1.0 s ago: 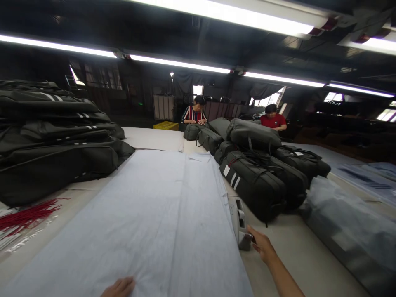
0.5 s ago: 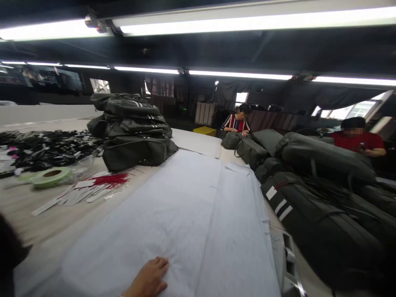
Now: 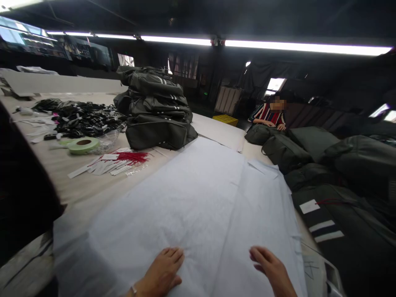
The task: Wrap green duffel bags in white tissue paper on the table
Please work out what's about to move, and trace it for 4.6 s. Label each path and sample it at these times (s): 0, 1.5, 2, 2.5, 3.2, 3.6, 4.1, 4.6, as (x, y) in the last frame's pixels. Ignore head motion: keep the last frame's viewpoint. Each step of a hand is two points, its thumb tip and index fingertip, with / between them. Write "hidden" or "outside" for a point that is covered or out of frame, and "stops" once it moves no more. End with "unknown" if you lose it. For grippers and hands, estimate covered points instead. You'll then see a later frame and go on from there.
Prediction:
right hand: (252, 245)/(252, 251) (228, 228)/(230, 221) (223, 206)/(229, 199) (223, 192)/(229, 186) unknown

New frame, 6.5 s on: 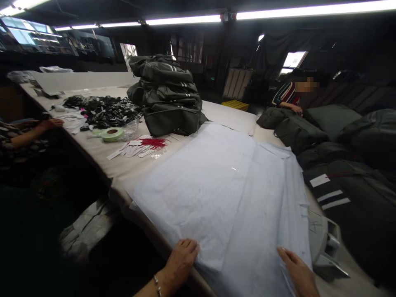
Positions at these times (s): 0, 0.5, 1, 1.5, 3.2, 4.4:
left hand: (191, 257)/(201, 248) (195, 260)/(201, 249) (198, 261)/(201, 250) (190, 258)/(200, 248) (186, 253)/(194, 250) (183, 257)/(189, 247)
right hand: (284, 248)/(282, 253) (218, 200)/(221, 203) (219, 200)/(224, 204) (222, 201)/(230, 206) unknown

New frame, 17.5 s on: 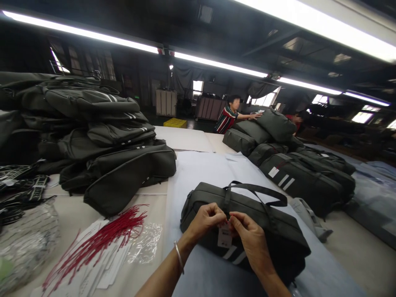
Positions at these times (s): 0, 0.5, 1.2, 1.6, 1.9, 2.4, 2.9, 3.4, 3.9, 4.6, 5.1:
white hang tag with red string: (225, 237) (223, 236) (223, 236) (223, 233) (226, 234) (223, 233) (231, 221) (227, 221) (233, 234) (230, 234) (228, 234)
left hand: (225, 217)/(219, 221) (226, 210)/(227, 212) (229, 209)/(227, 214) (226, 209)/(225, 215) (223, 215)/(230, 216) (228, 215)/(226, 215) (224, 205)/(223, 213) (223, 201)/(224, 208) (219, 209)/(222, 210) (217, 208)/(220, 208) (219, 208)/(217, 211)
right hand: (231, 216)/(229, 214) (227, 214)/(227, 217) (233, 212)/(233, 201) (229, 209)/(228, 215) (231, 204)/(231, 208) (232, 207)/(232, 211) (227, 207)/(228, 214) (223, 206)/(222, 211) (225, 209)/(221, 211) (219, 207)/(218, 207) (220, 209)/(218, 206)

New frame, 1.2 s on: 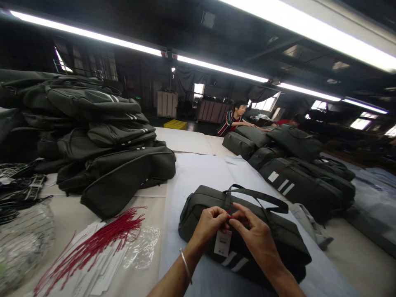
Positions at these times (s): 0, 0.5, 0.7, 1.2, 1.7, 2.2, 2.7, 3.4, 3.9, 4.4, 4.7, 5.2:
white hang tag with red string: (223, 242) (223, 239) (226, 240) (223, 239) (231, 227) (227, 226) (233, 241) (230, 240) (228, 240) (230, 240) stops
left hand: (229, 214)/(227, 219) (226, 215)/(226, 221) (224, 221)/(230, 221) (228, 220)/(227, 221) (224, 210)/(223, 218) (224, 206)/(224, 213) (219, 214)/(222, 215) (217, 213)/(220, 213) (219, 212)/(217, 216) (219, 214)/(216, 217) (220, 215)/(218, 219) (217, 212)/(214, 216)
right hand: (233, 218)/(233, 206) (230, 214)/(229, 220) (232, 209)/(231, 213) (232, 212)/(233, 216) (227, 212)/(228, 220) (223, 210)/(222, 216) (225, 214)/(221, 216) (219, 211)/(218, 211) (220, 214)/(218, 210) (220, 215)/(217, 212) (219, 214)/(218, 216) (219, 215)/(219, 216)

